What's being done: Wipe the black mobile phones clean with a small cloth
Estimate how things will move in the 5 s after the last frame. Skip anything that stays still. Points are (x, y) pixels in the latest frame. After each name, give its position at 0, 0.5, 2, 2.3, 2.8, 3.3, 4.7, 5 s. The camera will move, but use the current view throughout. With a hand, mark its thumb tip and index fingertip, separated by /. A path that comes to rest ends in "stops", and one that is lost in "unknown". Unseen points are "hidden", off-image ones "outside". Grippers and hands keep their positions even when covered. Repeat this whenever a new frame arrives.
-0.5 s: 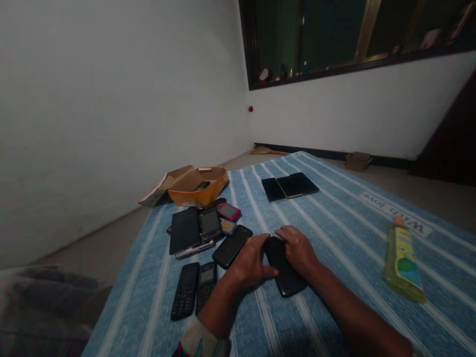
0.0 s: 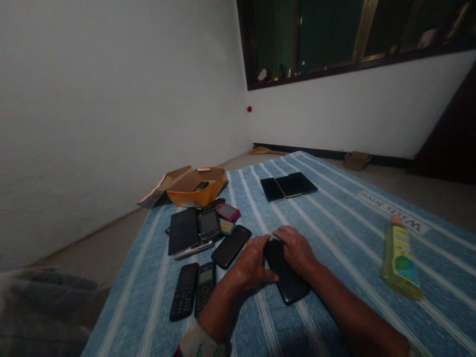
black smartphone: (286, 272) (284, 273) (284, 276) (288, 279) (288, 275) (286, 272) (285, 254) (287, 250)
small whitish cloth: (274, 237) (273, 238) (272, 240) (267, 243) (278, 236) (279, 236) (289, 230) (287, 234)
left hand: (278, 283)/(274, 239) (274, 260)/(262, 246) (268, 248)/(261, 253) (272, 247)/(264, 254) (269, 247)/(265, 252) (267, 245)/(263, 249) (267, 238)/(264, 240) (273, 242)/(271, 245)
right hand: (287, 242)/(270, 237) (285, 244)/(269, 238) (283, 246)/(267, 239) (274, 245)/(262, 244) (284, 238)/(272, 238) (287, 240)/(271, 237) (283, 235)/(280, 227) (289, 236)/(278, 236)

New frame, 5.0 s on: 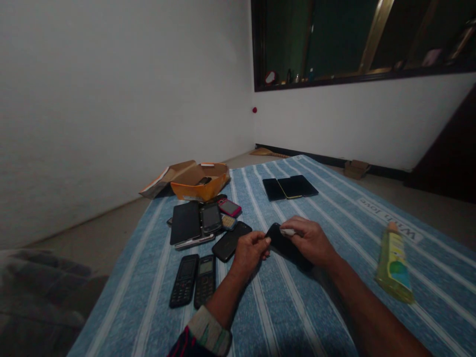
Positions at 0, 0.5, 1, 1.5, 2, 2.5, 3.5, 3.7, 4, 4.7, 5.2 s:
small whitish cloth: (288, 232) (277, 242) (274, 241) (272, 240) (273, 239) (274, 238) (286, 234) (288, 233) (291, 232) (294, 232) (297, 231)
right hand: (289, 235)/(278, 234) (281, 242)/(274, 247) (270, 242)/(269, 244) (277, 241)/(272, 244) (275, 242)/(272, 244) (280, 239)/(279, 245) (276, 235)/(273, 241) (283, 233)/(279, 237) (291, 231)/(287, 234) (275, 237)/(273, 242) (297, 230)/(291, 233)

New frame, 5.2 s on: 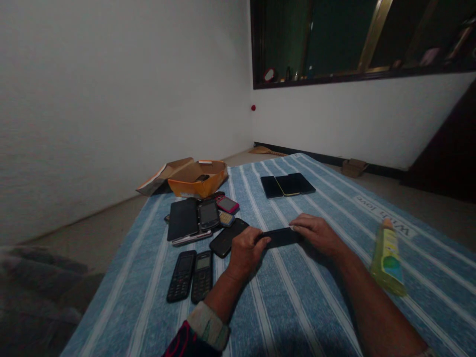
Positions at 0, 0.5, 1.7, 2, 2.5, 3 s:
small whitish cloth: (293, 228) (297, 221) (299, 224) (300, 225) (284, 221) hidden
right hand: (293, 227)/(287, 230) (296, 221)/(291, 221) (299, 214)/(295, 217) (299, 213)/(294, 216) (288, 220)/(281, 221) (276, 232)/(269, 232)

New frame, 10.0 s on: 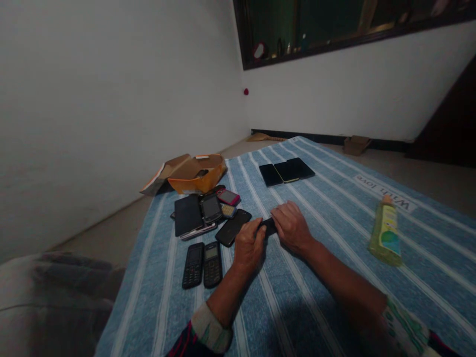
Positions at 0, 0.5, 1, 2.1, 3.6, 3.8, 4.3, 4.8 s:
small whitish cloth: hidden hidden (295, 207) (261, 222) (280, 215) (279, 215) (278, 218) (261, 233)
left hand: (264, 227)/(265, 220) (265, 229)/(268, 226) (263, 227)/(266, 226) (259, 227)/(263, 230) (261, 236)/(257, 231) (267, 239)/(258, 231) (269, 247)/(260, 233) (269, 246)/(260, 232)
right hand: (275, 217)/(270, 220) (282, 213)/(276, 217) (297, 199)/(290, 202) (268, 229)/(257, 226) (290, 220)/(276, 215) (286, 222)/(272, 217) (284, 221)/(273, 221) (269, 237)/(259, 237)

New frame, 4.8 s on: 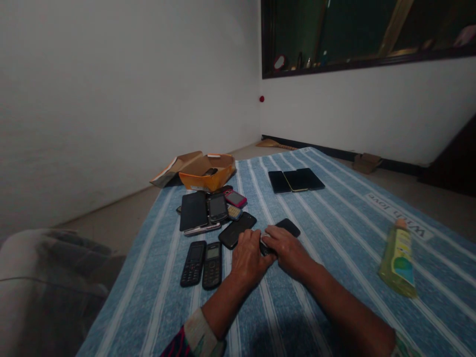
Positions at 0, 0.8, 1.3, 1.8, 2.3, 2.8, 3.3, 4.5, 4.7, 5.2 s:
black smartphone: (280, 232) (273, 239) (276, 238) (281, 234) (279, 233) (278, 226) (276, 234) (274, 239) (281, 232) (276, 239)
small whitish cloth: (264, 239) (277, 230) (284, 225) (294, 221) (289, 217) (294, 219) (291, 215) (272, 233) (264, 239) (287, 223)
left hand: (271, 254)/(264, 238) (271, 253)/(261, 228) (272, 252)/(265, 240) (272, 250)/(268, 236) (270, 238)/(265, 246) (264, 231)/(267, 238) (259, 228)/(258, 244) (269, 251)/(261, 238) (270, 256)/(264, 238) (273, 257)/(264, 236)
right hand: (272, 244)/(261, 242) (273, 231)/(267, 235) (291, 231)/(282, 230) (301, 225)/(289, 222) (293, 224)/(281, 217) (299, 218)/(287, 209) (297, 221)/(285, 211) (277, 237)/(270, 240) (265, 247)/(259, 248) (293, 229)/(283, 228)

